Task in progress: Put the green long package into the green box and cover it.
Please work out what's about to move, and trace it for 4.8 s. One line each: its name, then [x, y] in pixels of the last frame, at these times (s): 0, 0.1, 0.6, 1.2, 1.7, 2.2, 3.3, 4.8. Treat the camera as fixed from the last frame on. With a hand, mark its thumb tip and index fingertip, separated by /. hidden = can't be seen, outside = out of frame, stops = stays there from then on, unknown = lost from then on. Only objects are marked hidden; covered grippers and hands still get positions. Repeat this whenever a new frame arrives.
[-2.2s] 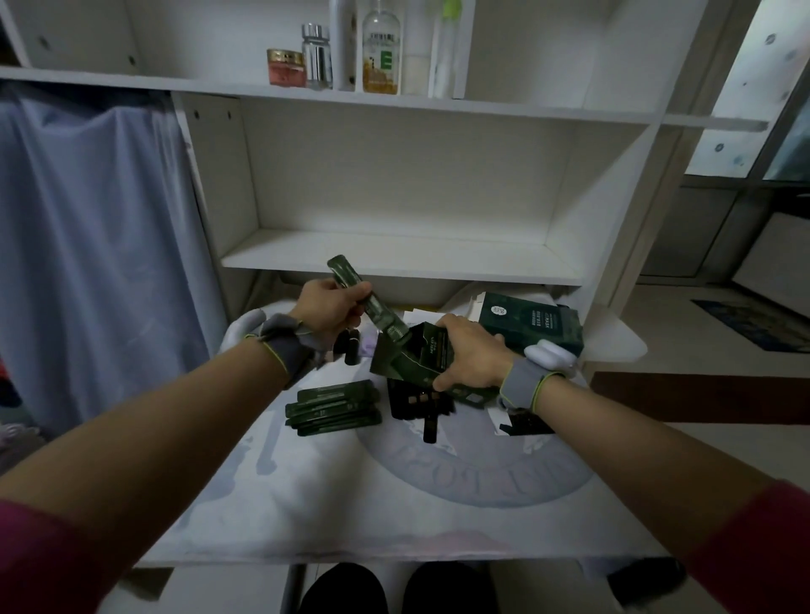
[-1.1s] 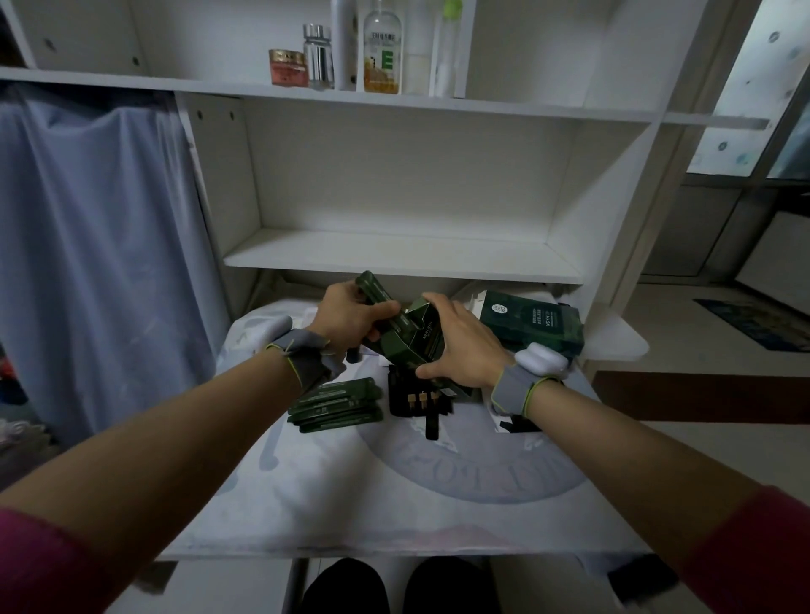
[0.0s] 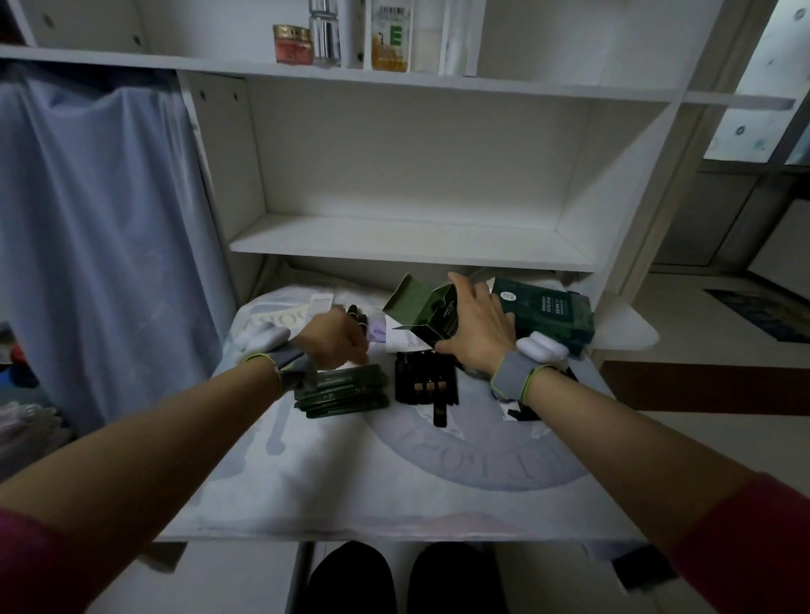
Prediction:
long green sachets: [342, 385] [342, 385] [353, 381] [352, 380] [353, 375] [363, 313] hidden hidden
left hand: [367, 354]/[365, 348] [355, 384]/[352, 359] [349, 399]/[347, 370] [348, 385]/[345, 372] [351, 376]/[348, 365] [374, 308]/[370, 316] [393, 292]/[391, 292] [353, 403]/[351, 390]
right hand: [434, 344]/[453, 270] [434, 345]/[452, 272] [434, 349]/[452, 275] [435, 348]/[454, 275] [434, 348]/[454, 276] [437, 348]/[456, 275] [413, 351]/[434, 272] [434, 346]/[460, 273]

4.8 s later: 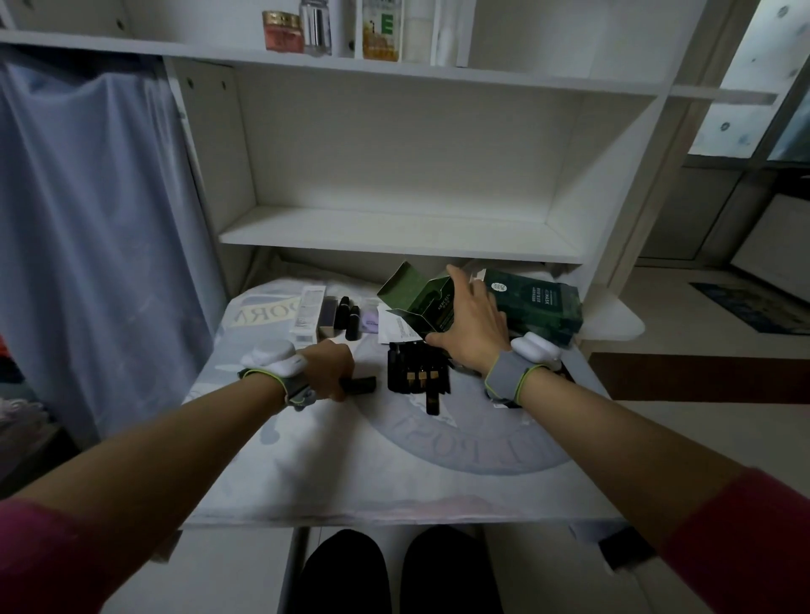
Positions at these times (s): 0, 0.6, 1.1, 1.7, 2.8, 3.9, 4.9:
small green box: [425, 306] [422, 314] [424, 310] [420, 310] [356, 346] stops
pair of long green sachets: [347, 386] [381, 261] [410, 278] hidden hidden hidden hidden
left hand: [346, 392]/[344, 379] [391, 257]/[386, 262] [410, 266]/[400, 268] [408, 260]/[396, 285] [325, 292]/[328, 310] [342, 319]/[352, 299] [339, 305]/[339, 288]
right hand: [426, 336]/[451, 263] [416, 342]/[441, 266] [417, 334]/[441, 259] [391, 304]/[464, 261] [399, 331]/[371, 302] [380, 311]/[374, 302] [382, 308]/[379, 299]

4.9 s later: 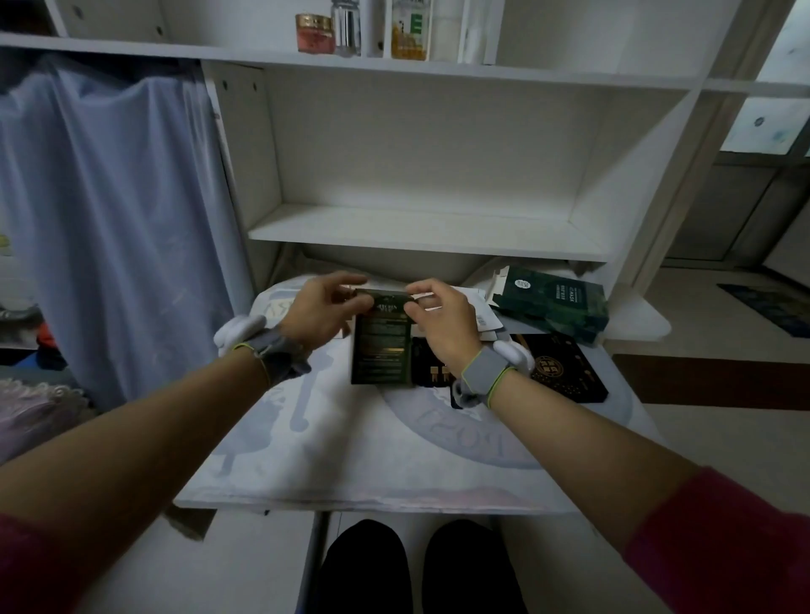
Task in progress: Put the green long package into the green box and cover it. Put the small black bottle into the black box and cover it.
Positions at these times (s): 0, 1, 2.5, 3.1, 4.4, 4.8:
small green box: [382, 342] [367, 375] [411, 401] stops
strip of small black bottles: [430, 367] [430, 367] [464, 362] [462, 351] [473, 333] [472, 333]
black box with gold print: [557, 368] [557, 368] [557, 368] [557, 368] [539, 374] [522, 374]
left hand: [367, 299]/[366, 282] [363, 331]/[357, 348] [440, 349]/[441, 348] [440, 353]/[435, 352] [446, 334]/[453, 333] [444, 335]/[453, 335]
right hand: [408, 302]/[406, 293] [395, 341]/[403, 344] [465, 360]/[460, 360] [469, 370]/[472, 361] [503, 360]/[528, 341] [493, 338]/[522, 330]

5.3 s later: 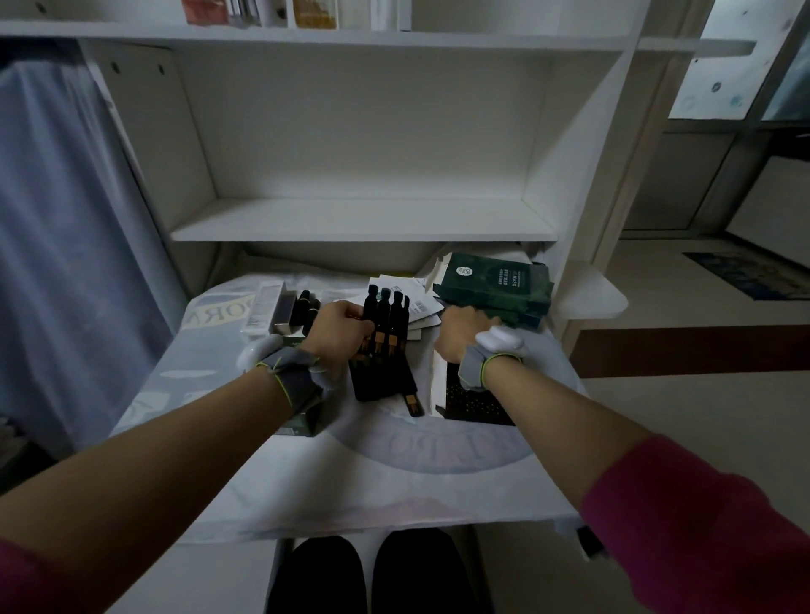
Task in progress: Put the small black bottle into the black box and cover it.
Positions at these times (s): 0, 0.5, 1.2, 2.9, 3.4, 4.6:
strip of small black bottles: [385, 322] [393, 242] [439, 262] hidden hidden hidden
strip of small black bottles: [378, 377] [378, 377] [378, 377] [378, 377] [392, 383] [431, 259]
black box with gold print: [476, 382] [446, 334] [445, 337] [454, 309] [454, 319] [421, 332]
left hand: [368, 326]/[373, 326] [368, 248]/[371, 247] [415, 265]/[414, 260] [379, 334]/[371, 330] [393, 354]/[373, 340] [395, 262]/[391, 250]
right hand: [444, 337]/[450, 338] [468, 270]/[482, 285] [493, 297]/[505, 294] [518, 291]/[490, 279] [514, 296]/[487, 285] [481, 288]/[455, 289]

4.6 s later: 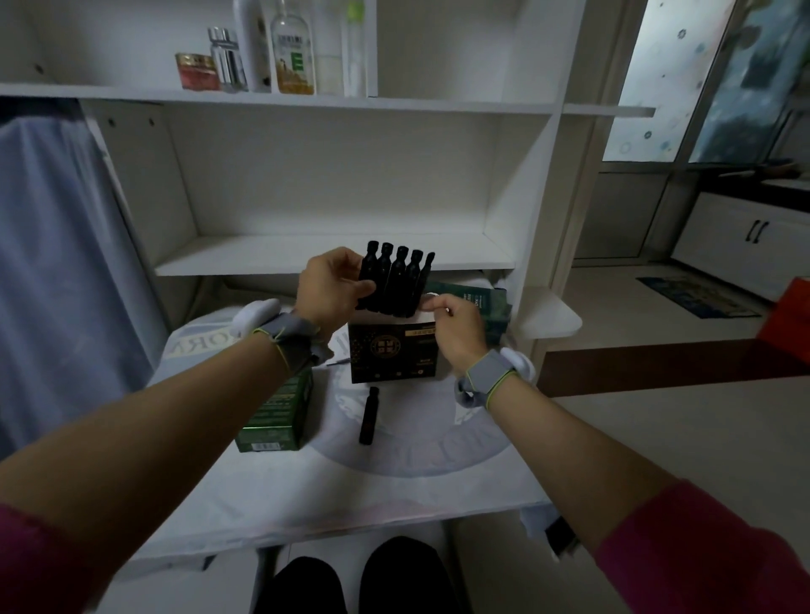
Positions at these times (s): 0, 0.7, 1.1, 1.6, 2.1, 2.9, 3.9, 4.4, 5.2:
strip of small black bottles: [394, 280] [401, 316] hidden hidden hidden hidden hidden hidden hidden
single small black bottle: [370, 415] [370, 415] [370, 415] [370, 419] [371, 414] [388, 311] hidden hidden hidden
black box with gold print: [394, 349] [402, 352] [405, 348] [412, 337] [414, 344] [389, 357] [394, 355] stops
left hand: [369, 288]/[365, 278] [388, 309]/[402, 299] [385, 307]/[397, 302] [377, 395]/[355, 395] [376, 418]/[353, 416] [367, 312]/[379, 306] [343, 321]/[350, 331] [353, 321]/[353, 334] [369, 331]/[366, 324]
right hand: [445, 309]/[423, 311] [446, 310]/[424, 311] [452, 313]/[428, 310] [465, 314]/[442, 306] [469, 321]/[446, 312] [436, 317]/[412, 314] [435, 322]/[419, 315] [440, 327]/[426, 316] [437, 330]/[424, 317]

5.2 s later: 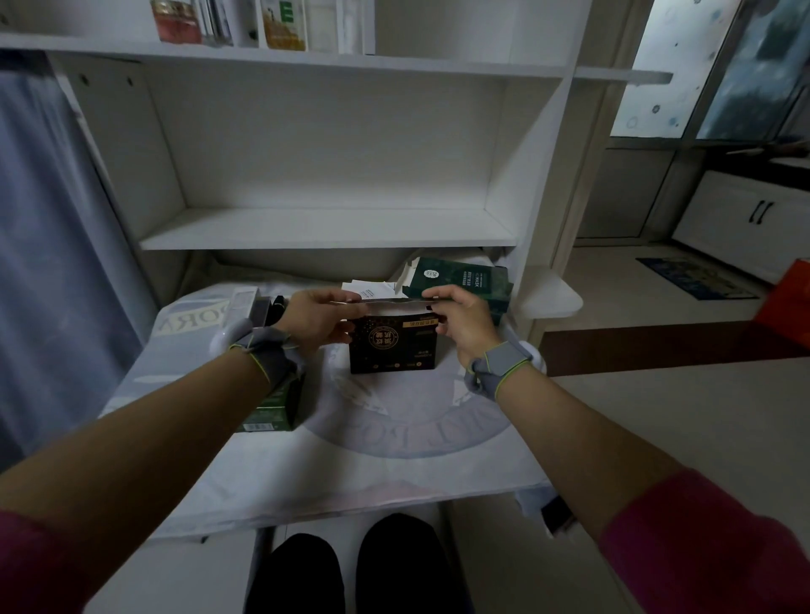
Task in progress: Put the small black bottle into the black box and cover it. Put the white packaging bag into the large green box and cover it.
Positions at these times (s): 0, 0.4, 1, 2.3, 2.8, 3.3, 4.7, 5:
black box with gold print: [392, 339] [393, 338] [392, 339] [393, 342] [392, 340] [382, 362] [354, 382] [354, 382]
left hand: [366, 309]/[362, 301] [363, 309]/[364, 305] [362, 309]/[366, 306] [364, 319]/[372, 305] [357, 322]/[365, 304] [348, 325]/[340, 334] [356, 329]/[357, 331] [361, 314]/[363, 317]
right hand: [437, 309]/[423, 295] [425, 307]/[418, 300] [412, 306]/[403, 299] [410, 318]/[408, 303] [412, 319]/[410, 295] [403, 332]/[409, 337] [401, 320]/[409, 326] [410, 304]/[411, 304]

